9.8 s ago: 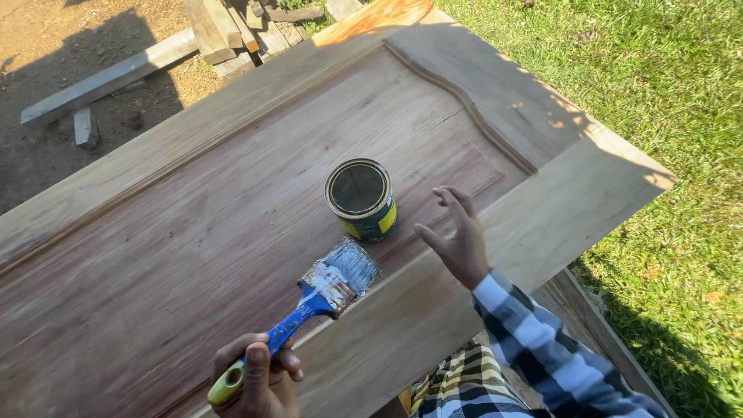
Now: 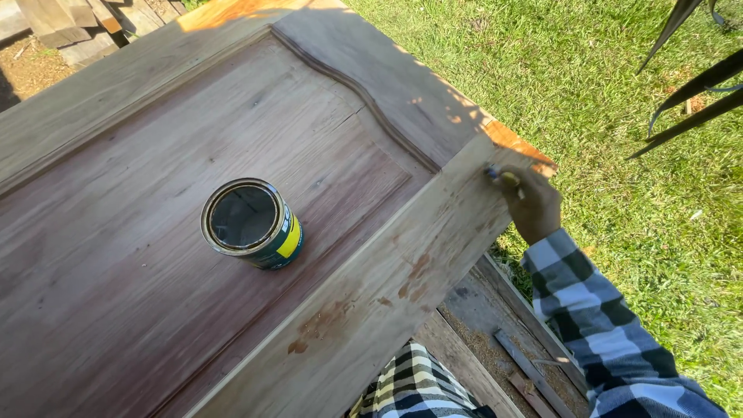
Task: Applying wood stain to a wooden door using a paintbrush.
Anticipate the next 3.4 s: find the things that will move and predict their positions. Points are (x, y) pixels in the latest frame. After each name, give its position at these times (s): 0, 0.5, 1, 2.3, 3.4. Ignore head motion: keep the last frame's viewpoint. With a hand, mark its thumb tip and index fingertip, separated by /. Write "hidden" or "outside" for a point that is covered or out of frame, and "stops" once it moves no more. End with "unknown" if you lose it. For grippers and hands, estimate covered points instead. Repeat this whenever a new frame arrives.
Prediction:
blue-handled paintbrush: (499, 176) (460, 182) (363, 325) (388, 275) (283, 367)
right hand: (497, 182)/(501, 172) (457, 184)/(460, 174) (374, 303)/(373, 294) (401, 259)/(406, 254) (289, 376)/(284, 365)

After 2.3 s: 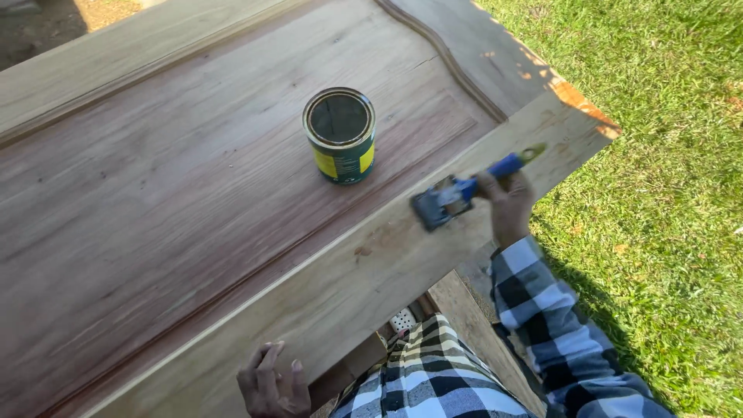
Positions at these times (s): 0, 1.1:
blue-handled paintbrush: (467, 189) (378, 240)
right hand: (482, 174)/(486, 171) (380, 251)/(381, 236)

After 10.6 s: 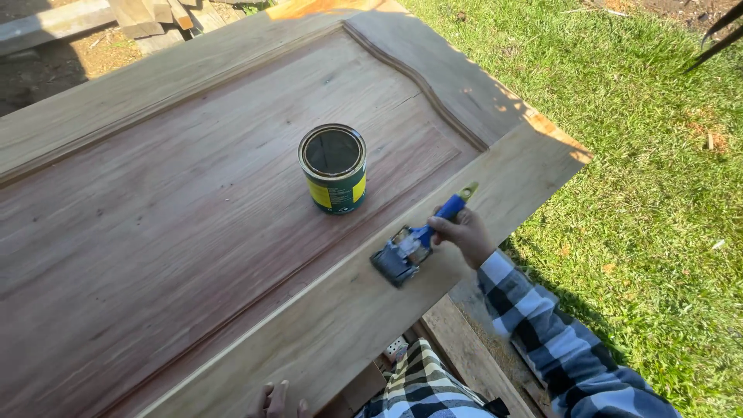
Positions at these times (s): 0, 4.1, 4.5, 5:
blue-handled paintbrush: (421, 237) (534, 139) (513, 200) (474, 240)
right hand: (434, 219)/(435, 214) (523, 146)/(529, 137) (501, 220)/(506, 204) (457, 280)/(460, 253)

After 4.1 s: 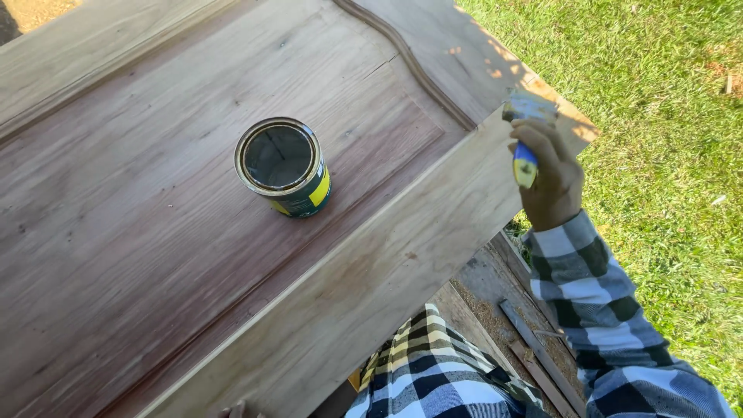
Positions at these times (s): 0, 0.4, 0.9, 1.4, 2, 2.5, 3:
blue-handled paintbrush: (526, 134) (489, 222) (437, 277) (431, 204) (438, 129) hidden hidden
green and yellow stain can: (284, 167) (284, 167) (284, 167) (284, 167) (284, 167) (284, 167) (264, 173)
right hand: (512, 141)/(520, 131) (474, 242)/(479, 229) (415, 319)/(417, 296) (423, 245)/(414, 232) (445, 171)/(430, 153) (440, 223)/(449, 188) (289, 232)/(291, 129)

